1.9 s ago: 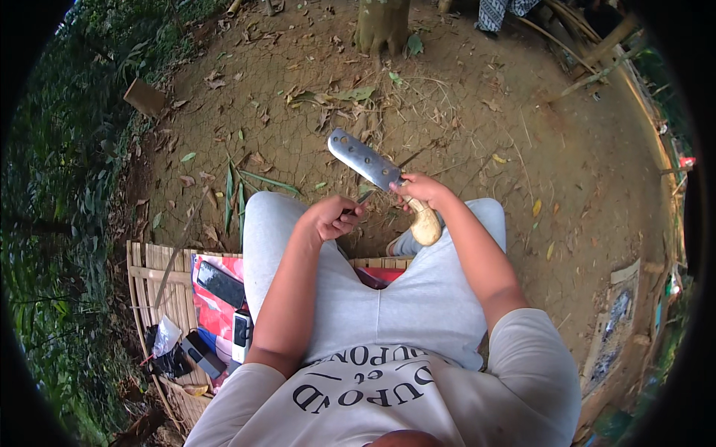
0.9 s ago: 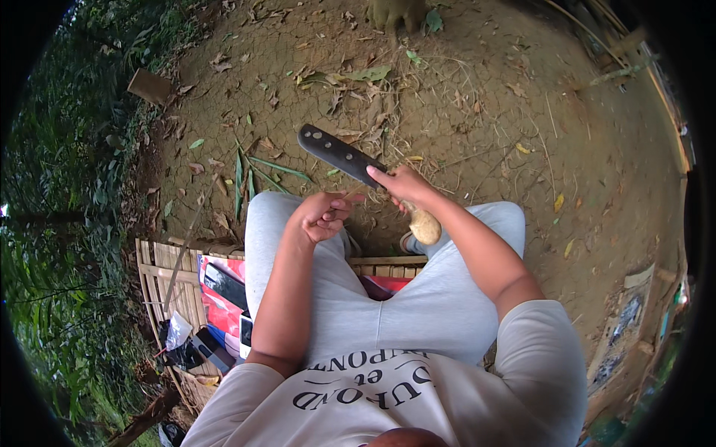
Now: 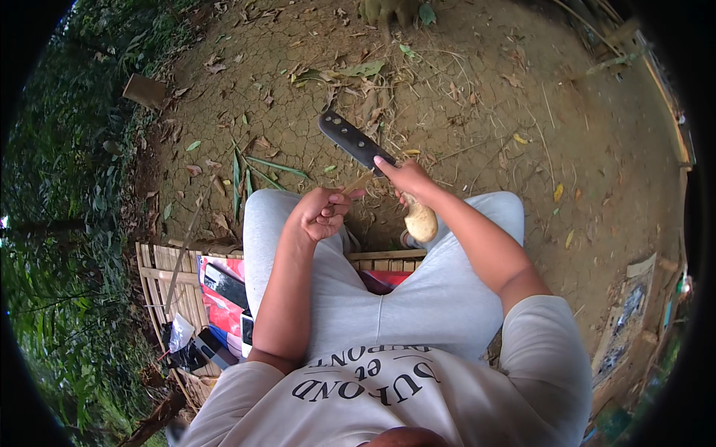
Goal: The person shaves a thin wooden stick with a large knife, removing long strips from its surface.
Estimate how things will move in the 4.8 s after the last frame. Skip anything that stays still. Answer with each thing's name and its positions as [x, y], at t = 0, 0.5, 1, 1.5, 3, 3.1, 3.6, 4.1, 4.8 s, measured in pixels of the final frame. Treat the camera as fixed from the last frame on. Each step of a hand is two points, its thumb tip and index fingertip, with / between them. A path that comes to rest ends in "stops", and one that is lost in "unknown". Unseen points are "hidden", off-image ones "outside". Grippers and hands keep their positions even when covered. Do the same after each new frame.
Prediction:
large knife with wooden handle: [378, 164] [387, 161] [399, 159] [380, 168] [395, 158] [394, 159] [373, 169] stops
thin wooden stick: [352, 188] [348, 191] [349, 193] [345, 197] [344, 198] [345, 199] [343, 201] [343, 199] [348, 194]
right hand: [379, 160]/[396, 184] [389, 158]/[404, 183] [397, 154]/[410, 178] [384, 164]/[400, 191] [394, 152]/[406, 178] [394, 154]/[406, 180] [363, 176]/[391, 194] [366, 170]/[389, 195] [371, 166]/[387, 192]

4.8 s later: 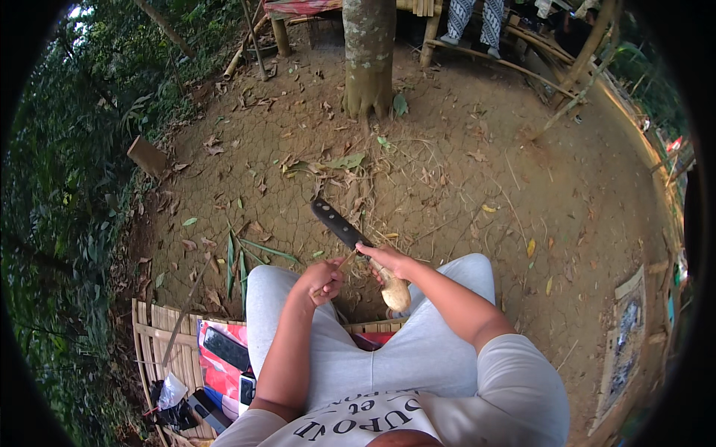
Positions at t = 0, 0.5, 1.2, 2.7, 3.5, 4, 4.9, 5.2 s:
large knife with wooden handle: [359, 246] [362, 246] [361, 246] [368, 243] [400, 242] [391, 232] stops
thin wooden stick: [339, 268] [343, 267] [344, 266] [343, 260] [349, 262] [348, 282] [366, 279] [366, 281]
left hand: [336, 272]/[345, 258] [340, 273]/[349, 258] [341, 270]/[348, 259] [335, 270]/[343, 256] [343, 260]/[345, 262] [361, 266]/[359, 257] [368, 268]/[376, 262] [370, 268]/[375, 265]
right hand: [357, 244]/[372, 266] [356, 250]/[375, 267] [360, 244]/[373, 268] [358, 250]/[369, 258] [386, 257]/[392, 261] [380, 239]/[384, 247] [381, 244]/[385, 246] [381, 245]/[384, 248]

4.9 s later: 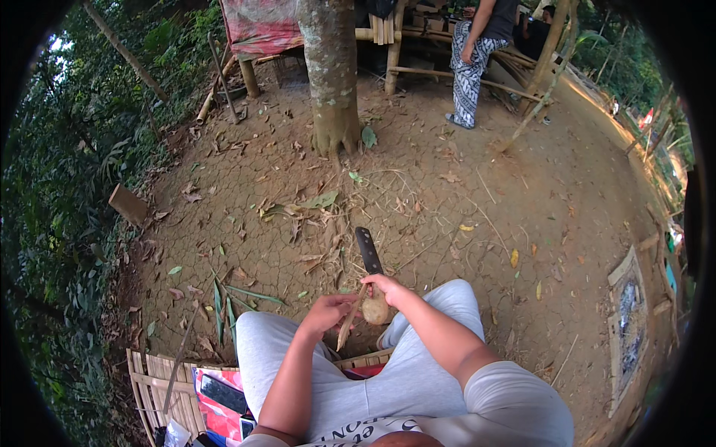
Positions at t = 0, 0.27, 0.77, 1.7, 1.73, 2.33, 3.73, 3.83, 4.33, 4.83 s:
large knife with wooden handle: [373, 266] [373, 267] [373, 266] [373, 267] [372, 267] [375, 269] [363, 270] [365, 270] [366, 270] [338, 283]
thin wooden stick: [350, 316] [350, 318] [353, 315] [352, 317] [351, 318] [352, 320] [320, 309] [320, 310] [318, 316] [309, 319]
left hand: [350, 306]/[357, 299] [351, 306]/[357, 302] [352, 305]/[350, 308] [347, 308]/[347, 311] [347, 308]/[347, 311] [314, 280]/[319, 289] [319, 300]/[330, 298] [321, 302]/[333, 299] [323, 302]/[325, 307] [314, 302]/[324, 305]
right hand: [361, 280]/[365, 282] [361, 281]/[365, 284] [362, 281]/[366, 283] [362, 282]/[365, 283] [362, 282]/[365, 283] [362, 281]/[366, 283] [359, 272]/[370, 288] [362, 272]/[372, 287] [361, 269]/[373, 288] [341, 279]/[355, 296]

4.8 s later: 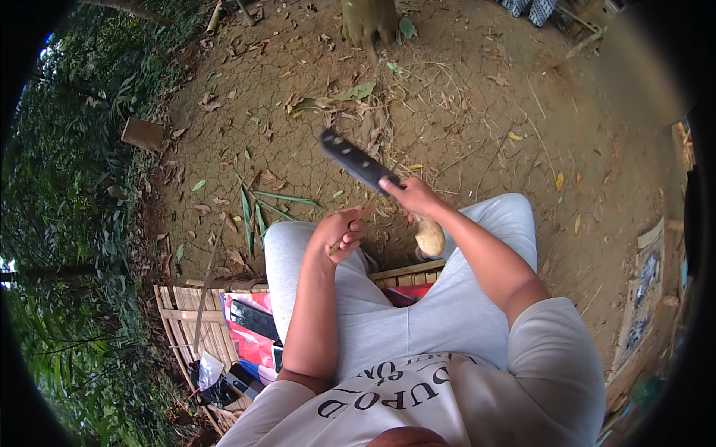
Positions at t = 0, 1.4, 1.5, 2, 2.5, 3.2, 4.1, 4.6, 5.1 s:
left hand: [357, 207]/[368, 210] [357, 202]/[371, 208] [358, 202]/[373, 207] [362, 203]/[376, 208] [367, 203]/[378, 208] [370, 202]/[374, 217] [364, 203]/[380, 210] [353, 192]/[379, 207] [349, 191]/[379, 206]
right hand: [387, 178]/[403, 199] [388, 175]/[403, 201] [382, 181]/[398, 206] [384, 176]/[396, 206] [380, 184]/[394, 213] [379, 193]/[388, 216] [390, 172]/[408, 201] [380, 192]/[383, 212] [379, 193]/[388, 212]

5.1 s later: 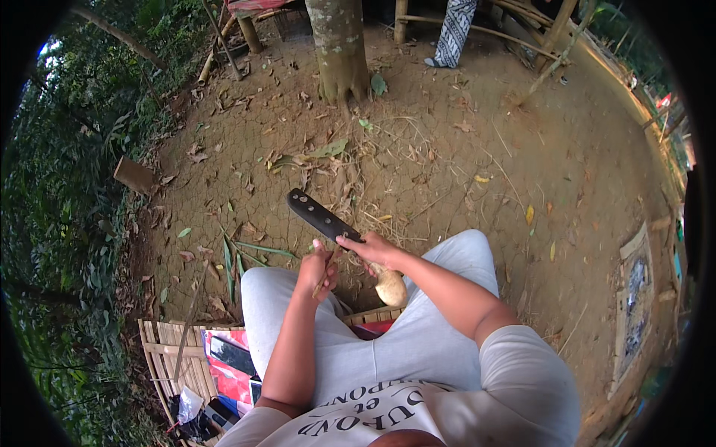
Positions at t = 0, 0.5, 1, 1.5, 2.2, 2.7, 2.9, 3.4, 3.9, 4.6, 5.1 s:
thin wooden stick: [327, 266] [332, 266] [334, 264] [332, 268] [331, 267] [333, 272] [335, 269] [336, 270] [340, 268] [341, 257] [347, 256]
left hand: [315, 239]/[343, 253] [320, 238]/[344, 257] [322, 238]/[344, 256] [323, 235]/[341, 255] [320, 240]/[339, 260] [326, 238]/[342, 261] [325, 239]/[343, 260] [326, 239]/[341, 264] [334, 240]/[346, 248] [344, 239]/[352, 245] [347, 235]/[355, 240]
right hand: [340, 240]/[352, 257] [344, 235]/[363, 263] [354, 226]/[361, 258] [352, 220]/[366, 240] [342, 232]/[359, 257] [342, 241]/[360, 264] [346, 238]/[360, 263] [340, 240]/[358, 264] [344, 241]/[359, 266] [347, 240]/[357, 269] [350, 243]/[363, 271]

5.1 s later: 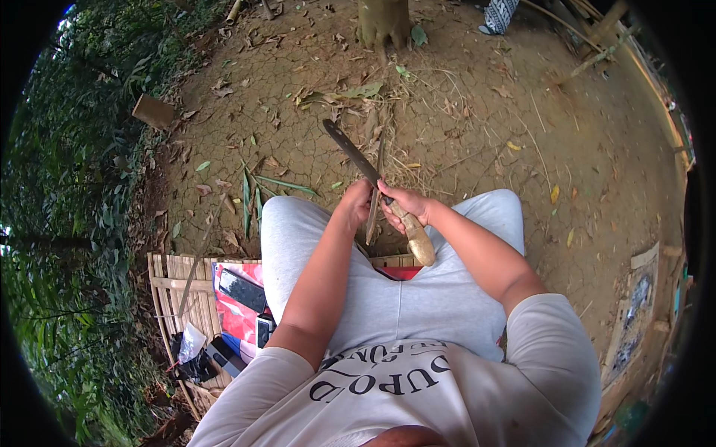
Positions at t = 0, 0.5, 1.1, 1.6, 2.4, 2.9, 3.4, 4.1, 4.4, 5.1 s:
large knife with wooden handle: [377, 183] [375, 182] [374, 186] [369, 190] [369, 189] [369, 195] [367, 190] [417, 152] [413, 153] [424, 153]
thin wooden stick: [375, 196] [372, 194] [373, 197] [368, 196] [366, 199] [369, 201] [361, 202] [367, 191] [375, 198] [377, 200]
left hand: [377, 174]/[385, 180] [375, 173]/[384, 179] [372, 168]/[380, 176] [369, 172]/[372, 176] [365, 171]/[374, 176] [369, 170]/[372, 174] [365, 171]/[373, 177] [370, 170]/[377, 175] [381, 173]/[389, 183] [386, 176]/[399, 188]
right hand: [382, 181]/[391, 212] [378, 181]/[385, 209] [381, 184]/[389, 215] [371, 197]/[384, 216] [375, 197]/[383, 217] [372, 197]/[384, 223] [370, 195]/[381, 219] [410, 153]/[418, 171] [399, 159]/[407, 168] [412, 165]/[416, 166]

